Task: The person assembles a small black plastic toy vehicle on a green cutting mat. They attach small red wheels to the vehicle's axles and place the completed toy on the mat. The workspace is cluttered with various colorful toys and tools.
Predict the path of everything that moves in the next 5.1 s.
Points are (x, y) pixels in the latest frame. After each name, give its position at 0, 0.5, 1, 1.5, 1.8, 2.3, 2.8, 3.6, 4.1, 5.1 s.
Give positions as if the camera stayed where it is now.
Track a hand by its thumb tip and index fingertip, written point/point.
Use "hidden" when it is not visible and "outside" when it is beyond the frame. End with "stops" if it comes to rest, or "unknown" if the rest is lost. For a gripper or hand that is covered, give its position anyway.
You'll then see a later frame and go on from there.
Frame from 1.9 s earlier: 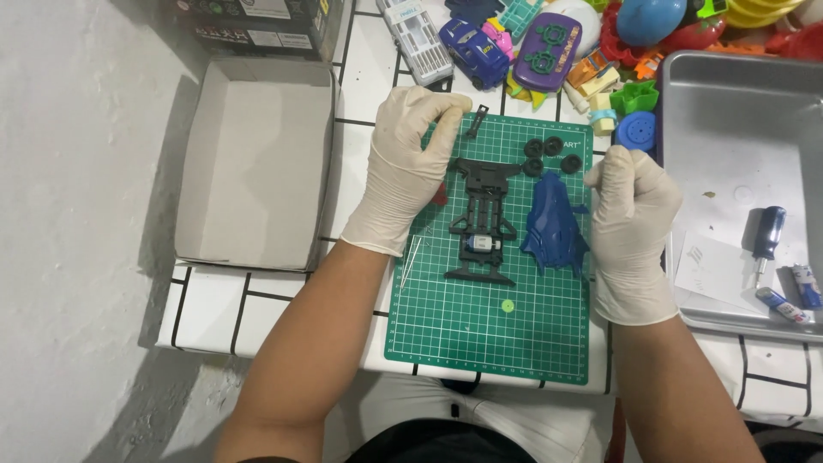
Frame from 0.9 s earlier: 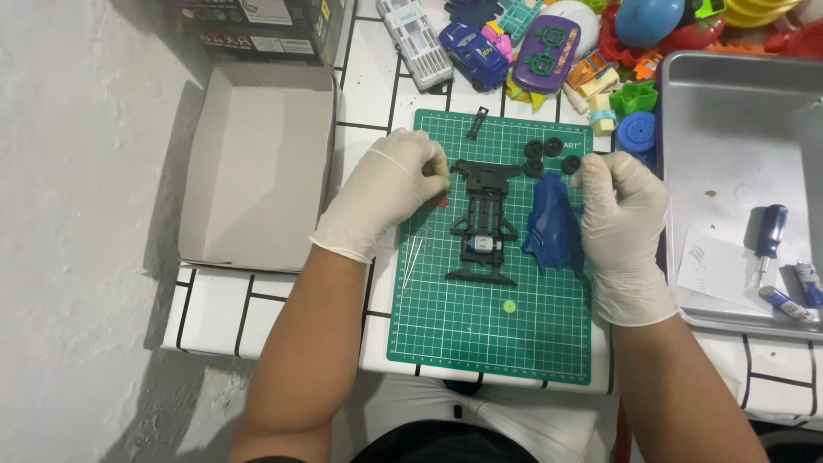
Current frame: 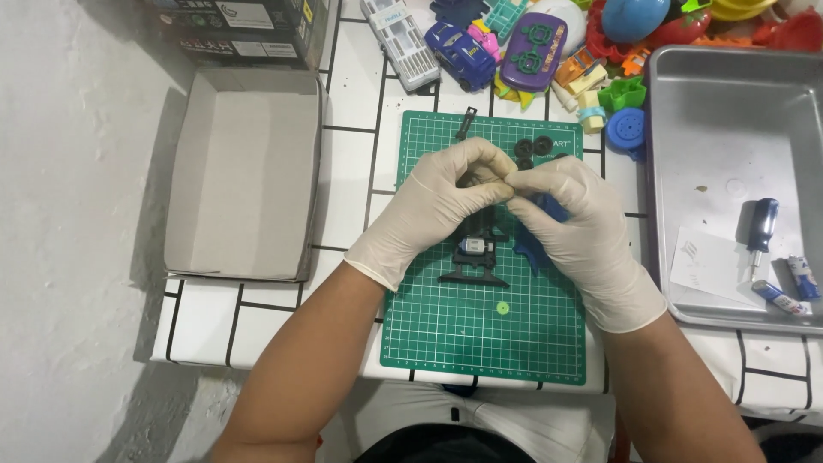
small red wheel: hidden (527, 169) (511, 166) stops
left hand: (523, 193)/(522, 172) (489, 200)/(495, 161) (475, 194)/(486, 169) (474, 195)/(485, 172) (475, 195)/(485, 173) (473, 198)/(483, 174) (476, 194)/(485, 168) (418, 234)/(417, 236) (422, 232)/(416, 239) (432, 210)/(436, 211)
right hand: (506, 196)/(511, 172) (524, 176)/(531, 157) (514, 172)/(510, 154) (512, 176)/(508, 161) (511, 177)/(506, 164) (512, 189)/(521, 180) (526, 176)/(533, 164) (560, 160)/(553, 148) stops

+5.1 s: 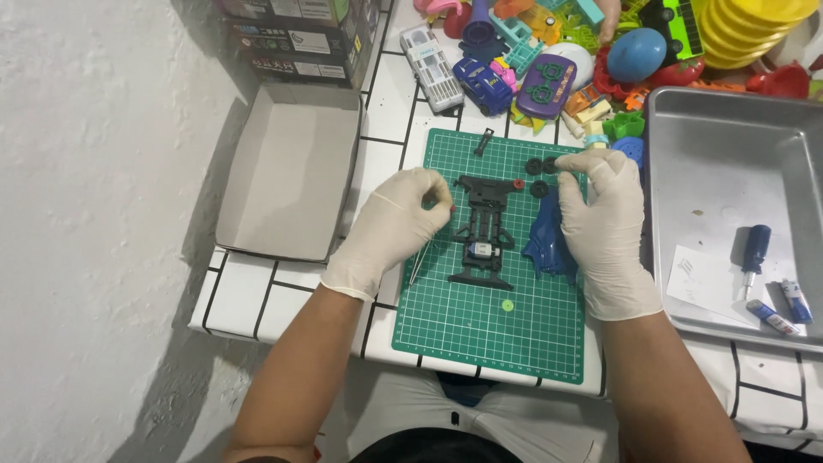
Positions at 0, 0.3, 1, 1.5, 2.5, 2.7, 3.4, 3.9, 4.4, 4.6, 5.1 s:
left hand: (449, 207)/(452, 208) (524, 163)/(522, 156) (520, 183)/(518, 174) (524, 192)/(519, 181) (521, 187)/(524, 177) (522, 191)/(526, 184) (509, 170)/(527, 154) (490, 204)/(500, 168) (487, 199)/(502, 160) (488, 202)/(505, 159) (495, 205)/(513, 158)
right hand: (568, 175)/(559, 166) (534, 179)/(542, 161) (515, 190)/(523, 181) (510, 194)/(515, 183) (505, 217)/(509, 208) (501, 219)/(506, 213) (509, 208)/(512, 198) (531, 184)/(536, 174) (535, 184)/(536, 176) (536, 181)/(536, 173) (536, 175)/(535, 171)

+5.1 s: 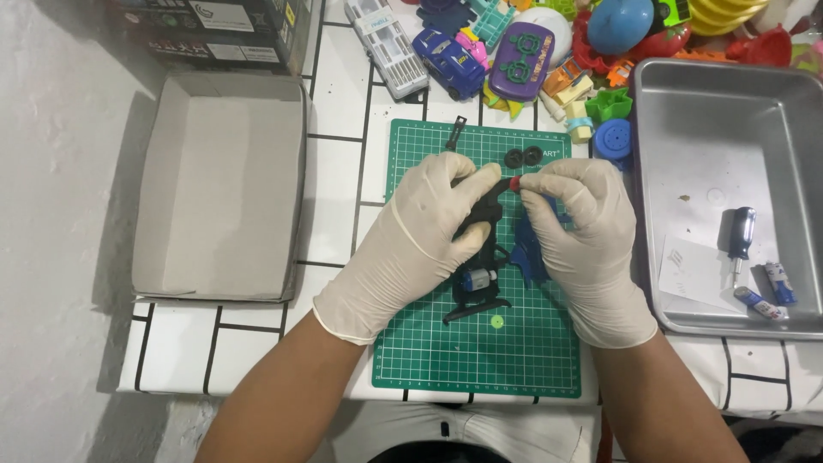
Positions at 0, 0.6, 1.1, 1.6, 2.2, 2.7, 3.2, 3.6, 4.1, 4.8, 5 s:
left hand: (481, 220)/(501, 165) (482, 218)/(500, 172) (480, 217)/(501, 170) (482, 217)/(506, 177) (480, 220)/(503, 177) (480, 220)/(508, 181) (481, 221)/(504, 180) (481, 222)/(505, 180) (471, 218)/(486, 162) (425, 182)/(418, 188) (415, 212)/(413, 212)
right hand: (528, 181)/(528, 180) (530, 179)/(532, 179) (528, 179)/(531, 180) (527, 183)/(535, 184) (528, 183)/(531, 185) (530, 184)/(536, 190) (532, 191)/(536, 184) (531, 188)/(533, 193) (550, 181)/(553, 158) (556, 181)/(555, 163) (555, 181)/(553, 166)

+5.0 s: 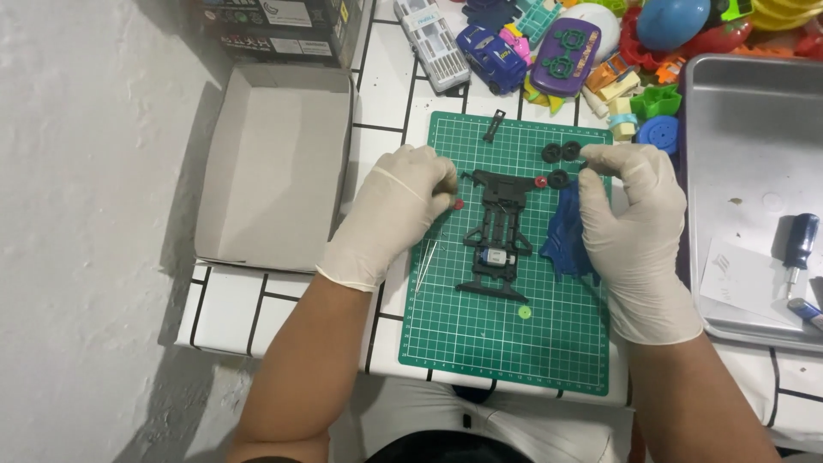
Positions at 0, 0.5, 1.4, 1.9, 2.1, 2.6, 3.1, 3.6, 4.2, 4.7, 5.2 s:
left hand: (450, 199)/(448, 199) (440, 199)/(444, 208) (480, 164)/(478, 149) (459, 176)/(464, 171) (449, 164)/(460, 157) (489, 213)/(469, 122) (487, 215)/(468, 124) (488, 214)/(468, 122) (428, 125)/(447, 91) (422, 132)/(448, 97) (485, 155)/(497, 141)
right hand: (592, 171)/(590, 156) (590, 170)/(585, 158) (482, 175)/(480, 160) (480, 178)/(473, 166) (480, 178)/(474, 167) (477, 177)/(470, 168) (485, 180)/(482, 173) (511, 172)/(495, 168) (453, 230)/(449, 229) (442, 229)/(453, 228) (515, 155)/(514, 154)

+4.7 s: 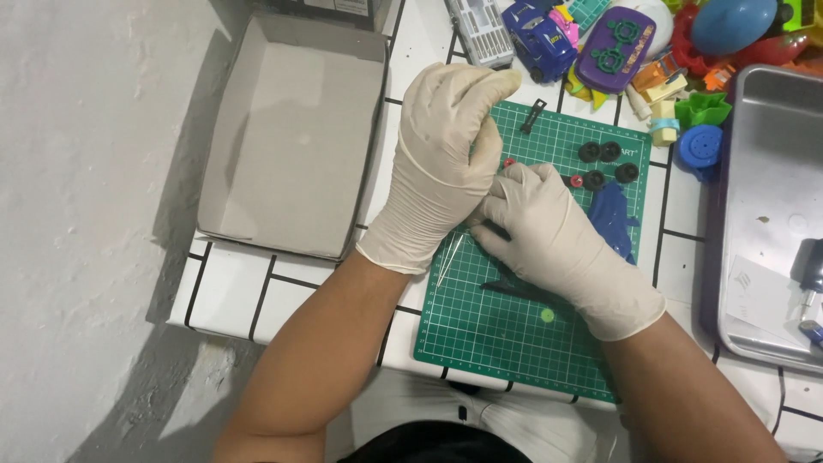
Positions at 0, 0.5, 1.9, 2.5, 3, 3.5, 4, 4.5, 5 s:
black toy car chassis: (514, 279) (514, 279) (514, 279) (514, 279) (532, 233) (527, 233) (535, 232) (539, 230) (545, 229)
small red wheel: (509, 162) (509, 162) (509, 162) (509, 162) (509, 162) (509, 162) (509, 160) (529, 151) (543, 152)
left hand: (474, 116)/(514, 80) (561, 151)/(565, 136) (546, 145)/(561, 143) (557, 157)/(570, 145) (528, 183)/(528, 147) (529, 206)/(514, 152) (531, 202)/(508, 162) (549, 189)/(533, 151) (563, 192)/(556, 148)
right hand: (471, 222)/(484, 222) (572, 152)/(570, 150) (559, 157)/(570, 147) (554, 165)/(561, 162) (562, 161)/(569, 159) (544, 180)/(544, 176) (535, 173)/(535, 170) (541, 152)/(539, 154) (551, 148)/(555, 151)

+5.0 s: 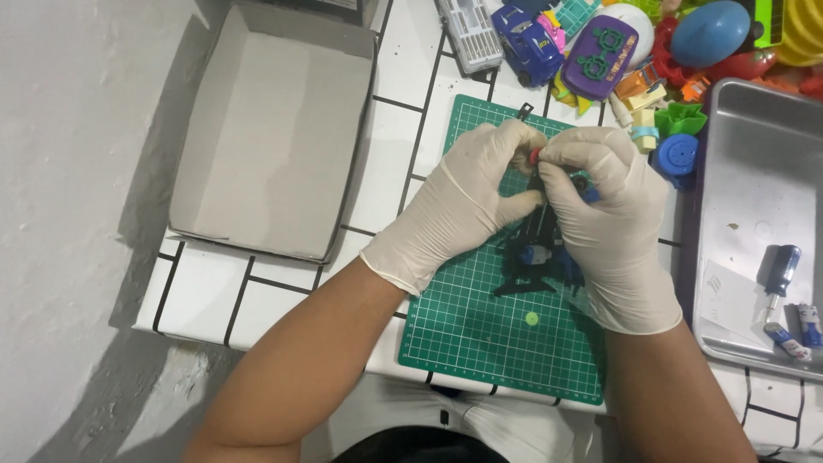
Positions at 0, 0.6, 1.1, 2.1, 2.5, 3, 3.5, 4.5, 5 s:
left hand: (553, 198)/(548, 154) (550, 200)/(549, 144) (543, 191)/(554, 80) (536, 198)/(559, 87) (539, 195)/(557, 89) (544, 196)/(560, 85) (537, 197)/(552, 89) stops

